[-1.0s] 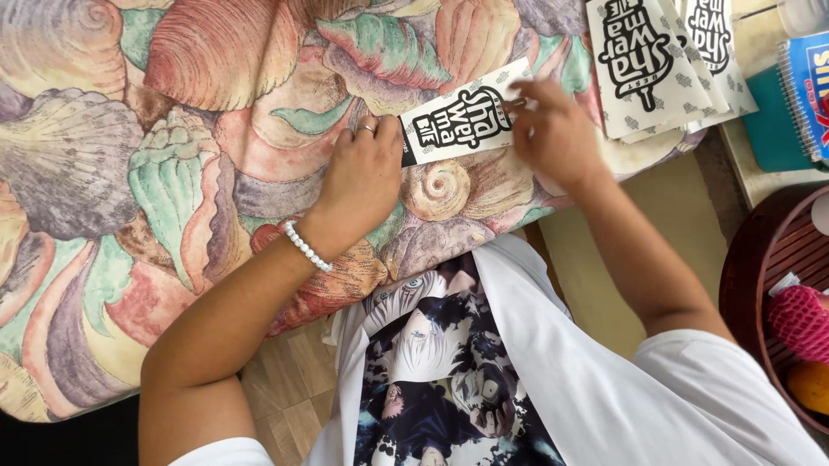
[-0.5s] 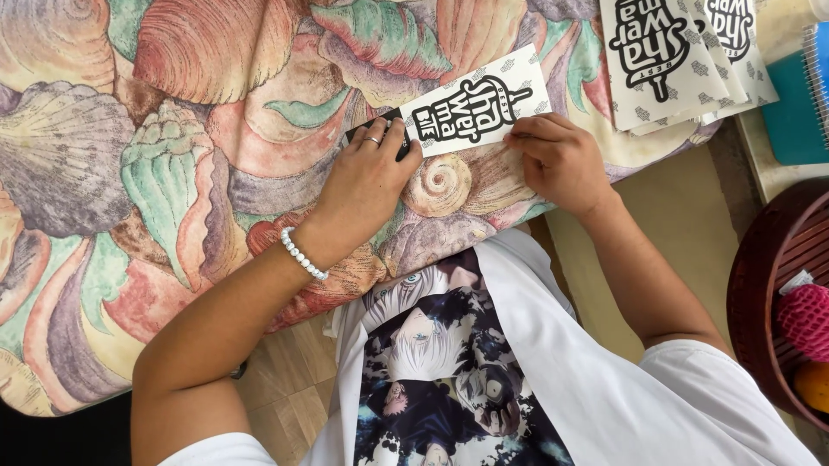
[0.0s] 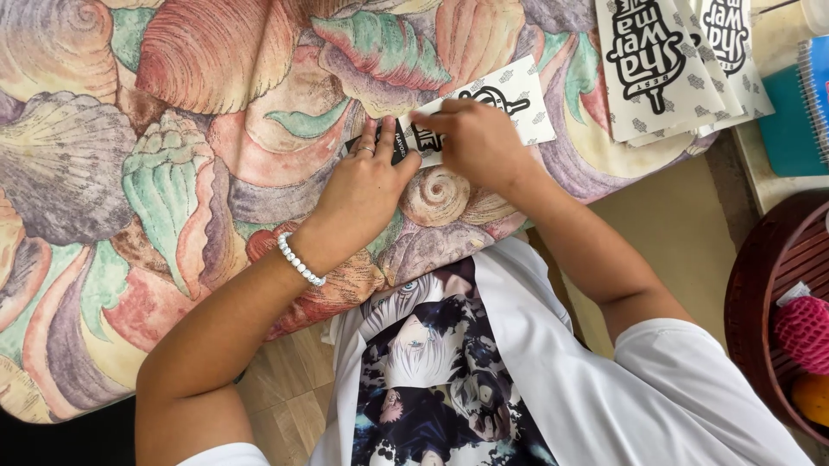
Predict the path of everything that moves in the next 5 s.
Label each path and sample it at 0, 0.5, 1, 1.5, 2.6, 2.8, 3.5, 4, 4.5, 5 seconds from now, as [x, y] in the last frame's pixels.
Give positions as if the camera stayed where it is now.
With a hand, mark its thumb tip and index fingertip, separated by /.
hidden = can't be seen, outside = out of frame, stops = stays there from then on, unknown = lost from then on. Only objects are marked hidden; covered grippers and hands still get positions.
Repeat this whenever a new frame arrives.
bunch of printed shawarma paper wrappers: [464, 119] [467, 108] [470, 112] [473, 117] [468, 118] [475, 124] [504, 113] [512, 100] [756, 36] [720, 36]
left hand: [395, 168]/[406, 162] [427, 119]/[420, 99] [426, 121]/[410, 115] [430, 116]/[412, 113] [467, 123]/[463, 109] [469, 118]/[458, 94] [447, 106]/[427, 56] [414, 83]/[415, 51] [425, 75]/[410, 28] [425, 80]/[413, 33]
right hand: [455, 127]/[415, 114] [524, 87]/[482, 73] [538, 80]/[504, 65] [622, 18]/outside [492, 142]/[491, 120] [515, 133]/[501, 110] [571, 130]/[603, 82] [583, 130]/[600, 100] [745, 118]/[751, 98] [727, 103]/[728, 96]

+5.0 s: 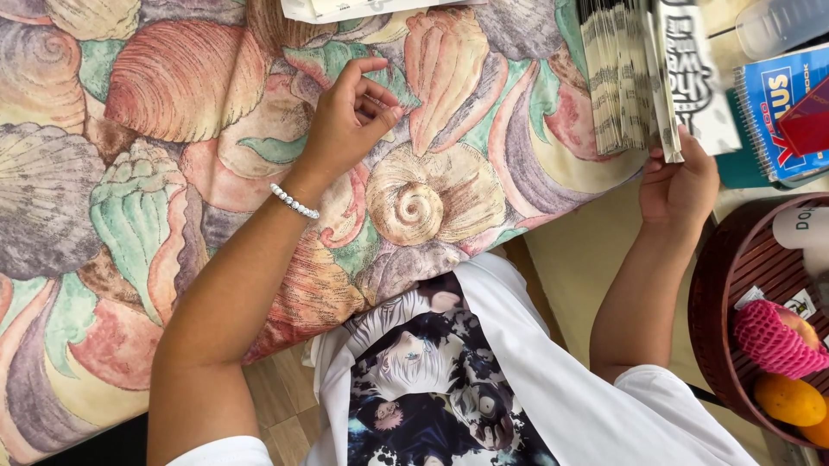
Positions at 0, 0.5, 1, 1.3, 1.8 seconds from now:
left hand: [399, 111]/[387, 68] [400, 114]/[391, 73] [401, 118]/[393, 76] [406, 126]/[402, 88] [429, 144]/[434, 114]
right hand: [678, 128]/[679, 121] [720, 125]/[694, 122] [681, 93]/[724, 86] [630, 16]/outside [617, 24]/[661, 7]

